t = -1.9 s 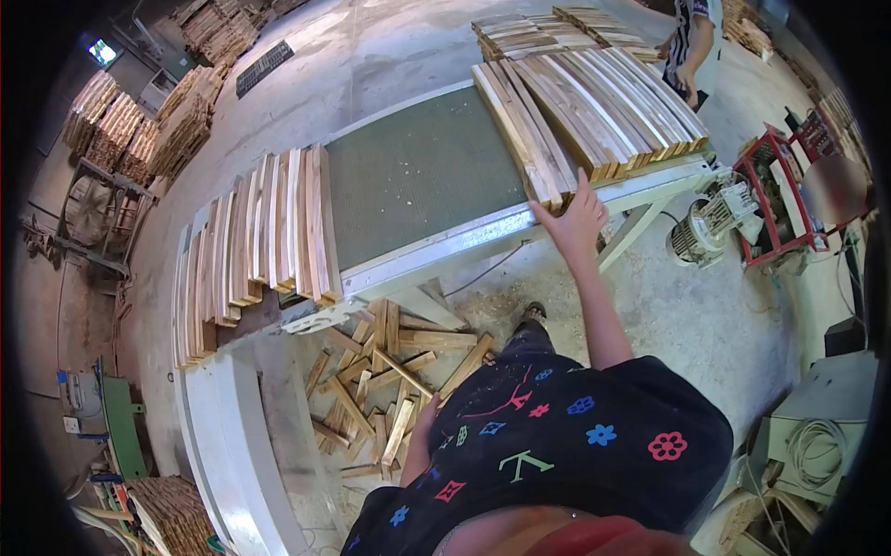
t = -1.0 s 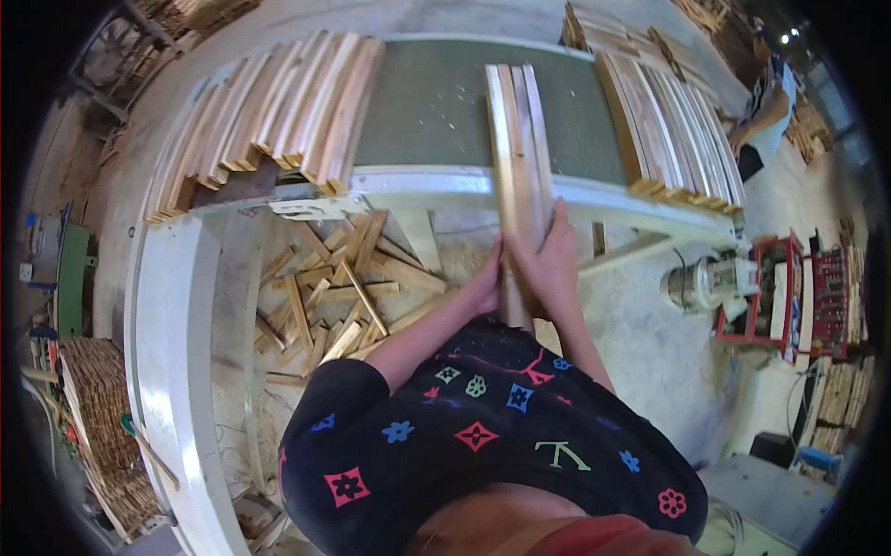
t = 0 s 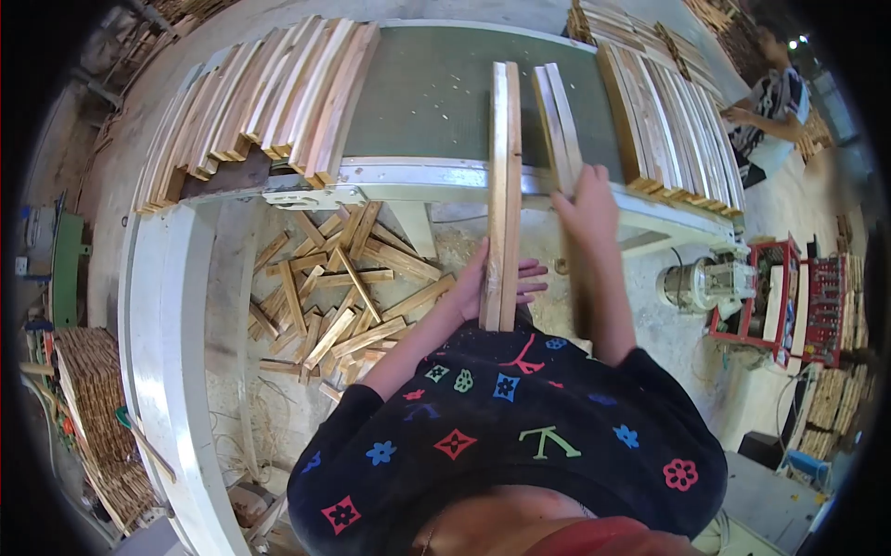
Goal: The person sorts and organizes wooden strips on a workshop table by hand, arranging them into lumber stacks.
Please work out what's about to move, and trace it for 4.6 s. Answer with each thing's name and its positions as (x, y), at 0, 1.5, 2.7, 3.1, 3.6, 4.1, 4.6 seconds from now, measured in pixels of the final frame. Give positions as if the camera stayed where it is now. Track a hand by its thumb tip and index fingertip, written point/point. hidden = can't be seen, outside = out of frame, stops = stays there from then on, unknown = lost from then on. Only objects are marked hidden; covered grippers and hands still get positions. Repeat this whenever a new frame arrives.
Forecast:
bundle of wooden strips: (504, 195) (518, 225) (522, 185) (531, 191) (529, 185) (467, 138) (360, 105)
left hand: (482, 231)/(535, 263) (474, 233)/(533, 243) (476, 233)/(539, 242) (521, 236)/(553, 243) (522, 237)/(555, 248) (477, 211)/(519, 218) (338, 300)/(353, 281)
right hand: (561, 195)/(580, 166) (452, 219)/(465, 179) (499, 242)/(510, 207) (548, 84)/(561, 104) (542, 127)/(550, 144) (436, 131)/(462, 79) (373, 92)/(388, 77)

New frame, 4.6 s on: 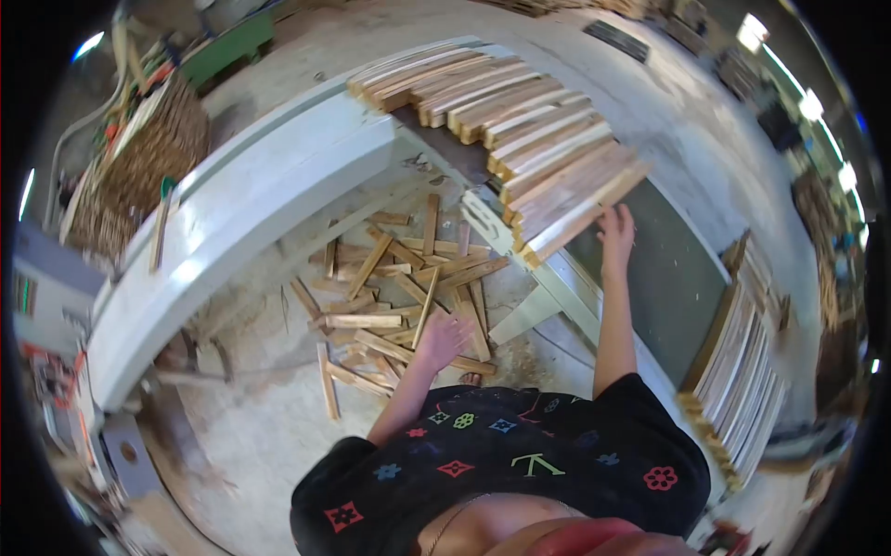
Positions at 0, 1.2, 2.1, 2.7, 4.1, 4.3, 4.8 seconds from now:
bundle of wooden strips: (585, 206) (557, 189) stops
bundle of wooden strips: (716, 345) (723, 342) (631, 357) (602, 357) (592, 340) (591, 342) (598, 348)
left hand: (442, 313)/(462, 311) (485, 352)/(481, 360) (594, 353)/(609, 384) (566, 339)/(591, 364) (558, 336)/(587, 363) (560, 332)/(591, 363) (558, 335)/(579, 362)
right hand: (607, 210)/(618, 207) (669, 349)/(705, 381) (598, 379)/(662, 377) (628, 361)/(636, 346) (615, 397)/(656, 391) (575, 412)/(614, 395) (610, 360)/(630, 346)

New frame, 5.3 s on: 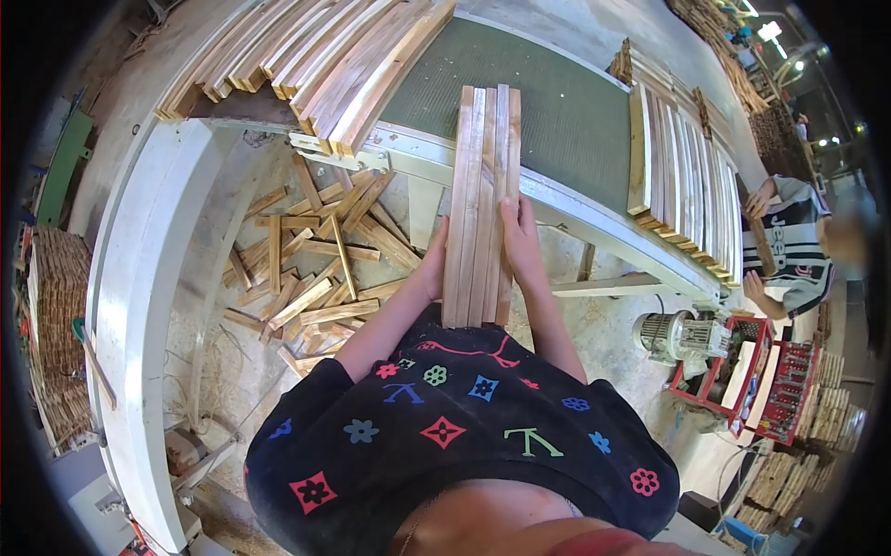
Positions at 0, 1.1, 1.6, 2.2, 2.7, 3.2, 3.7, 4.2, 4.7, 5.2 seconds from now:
bundle of wooden strips: (484, 202) (480, 206) (476, 218) (484, 213) (495, 201) (501, 209) (489, 203) (465, 164) (464, 140) (458, 161)
left hand: (443, 215)/(485, 227) (442, 230)/(483, 241) (440, 230)/(487, 237) (453, 241)/(481, 243) (473, 221)/(525, 242) (468, 227)/(519, 248) (457, 223)/(507, 245) (432, 196)/(480, 197) (412, 152)/(476, 148) (415, 185)/(473, 182)
right hand: (509, 202)/(505, 189) (494, 218)/(504, 202) (460, 238)/(440, 212) (477, 282)/(441, 244) (531, 137)/(541, 142) (509, 143)/(531, 161) (458, 190)/(507, 147) (434, 134)/(483, 100) (454, 228)/(482, 170) (482, 228)/(497, 198)

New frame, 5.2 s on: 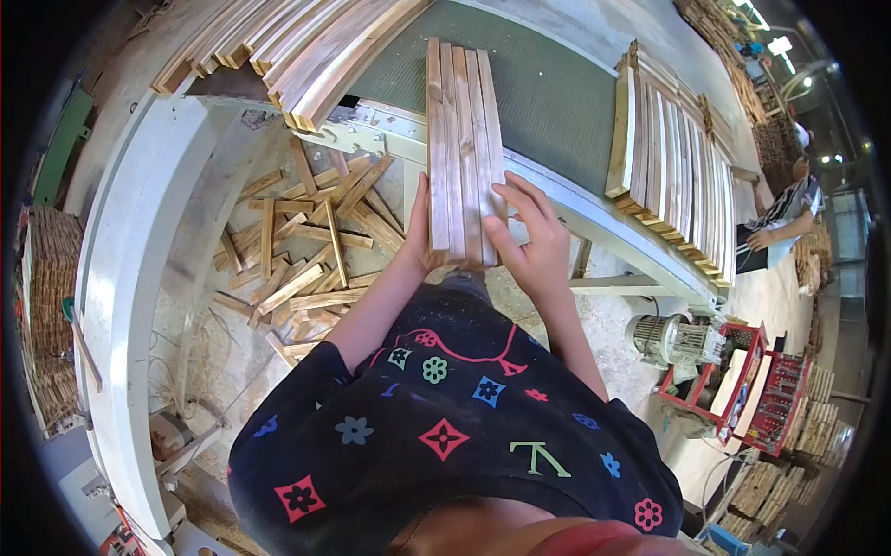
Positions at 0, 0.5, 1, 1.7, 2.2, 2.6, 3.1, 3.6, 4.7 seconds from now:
bundle of wooden strips: (464, 150) (464, 180) (416, 59) (376, 49) stops
bundle of pale and brown wooden strips: (635, 139) (635, 139) (635, 139) (635, 139) (641, 133) (634, 128) (627, 119) (614, 122) (489, 194)
left hand: (417, 172)/(477, 173) (417, 214)/(466, 224) (330, 220)/(400, 201) (345, 238)/(388, 239) (334, 245)/(370, 236) (368, 252)/(391, 248) (364, 255)/(380, 247) (364, 254)/(386, 248) (444, 195)/(483, 201)
right hand: (487, 220)/(503, 190) (423, 209)/(461, 148) (384, 34)/(434, 9) (598, 203)/(653, 225) (598, 173)/(653, 201) (590, 170)/(638, 191) (605, 136)/(640, 143) (590, 102)/(632, 115) (508, 190)/(539, 175)

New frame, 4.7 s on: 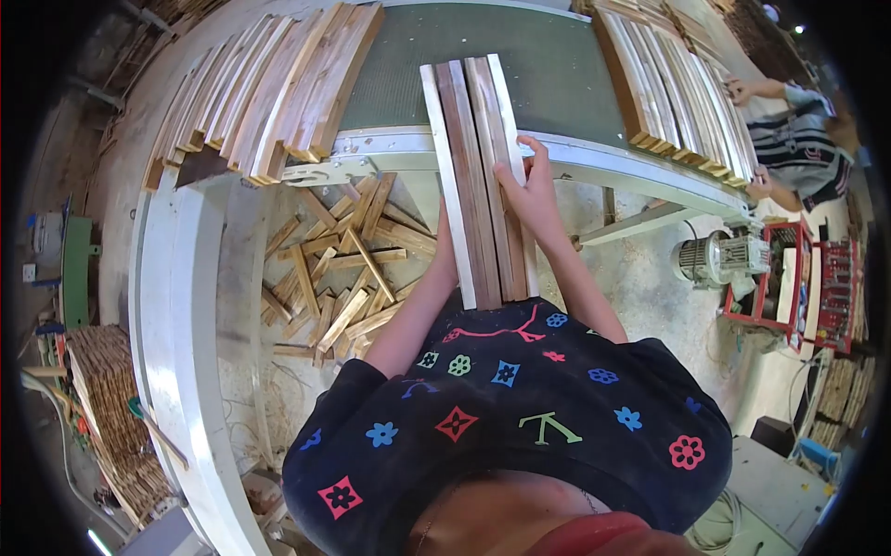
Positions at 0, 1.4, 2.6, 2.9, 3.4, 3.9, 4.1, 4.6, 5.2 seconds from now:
bundle of pale and brown wooden strips: (482, 178) (463, 183) (470, 184) (474, 183) (466, 188) (471, 186) (466, 181) (466, 196) (458, 200)
left hand: (443, 192)/(483, 184) (434, 219)/(471, 210) (439, 218)/(483, 204) (441, 218)/(485, 205) (447, 220)/(505, 205) (437, 218)/(480, 204) (415, 197)/(479, 178) (415, 220)/(481, 187) (432, 228)/(501, 213)
right hand: (499, 167)/(525, 141) (490, 170)/(496, 153) (496, 171)/(499, 139) (515, 157)/(505, 143) (585, 167)/(566, 137) (521, 191)/(513, 172) (554, 272)/(531, 225) (519, 315)/(517, 305) (594, 75)/(571, 70)

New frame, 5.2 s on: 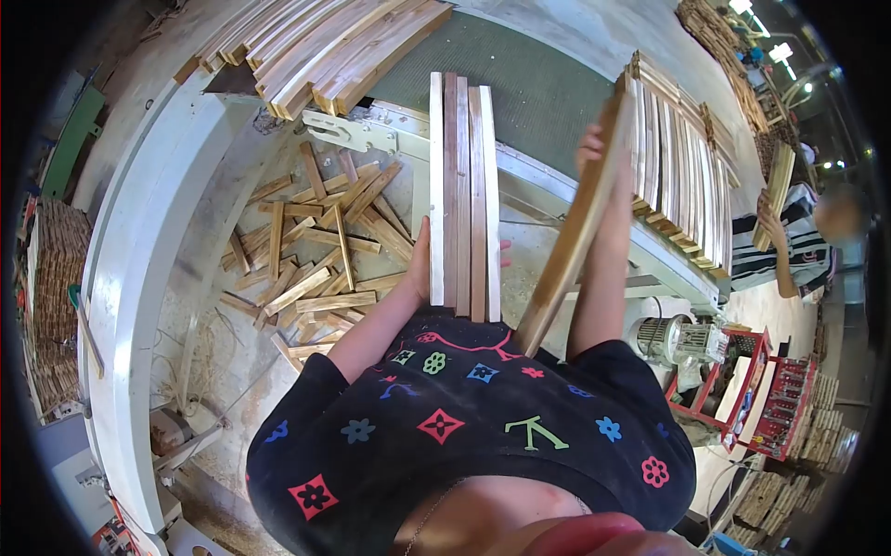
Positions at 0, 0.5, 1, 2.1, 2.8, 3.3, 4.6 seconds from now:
bundle of pale and brown wooden strips: (464, 195) (469, 195) (470, 187) (446, 108) (419, 56) stops
bundle of wooden strips: (643, 146) (643, 146) (643, 146) (643, 146) (643, 146) (618, 129) (507, 194)
left hand: (431, 210)/(497, 220) (429, 218)/(468, 219) (426, 212)/(465, 216) (390, 161)/(446, 162) (308, 226)/(361, 207) (404, 248)/(400, 242) (473, 215)/(509, 237)
right hand: (620, 130)/(602, 120) (492, 191)/(505, 172) (489, 185)/(505, 161) (419, 113)/(454, 73) (542, 176)/(543, 165) (586, 166)/(644, 189) (510, 223)/(555, 200)

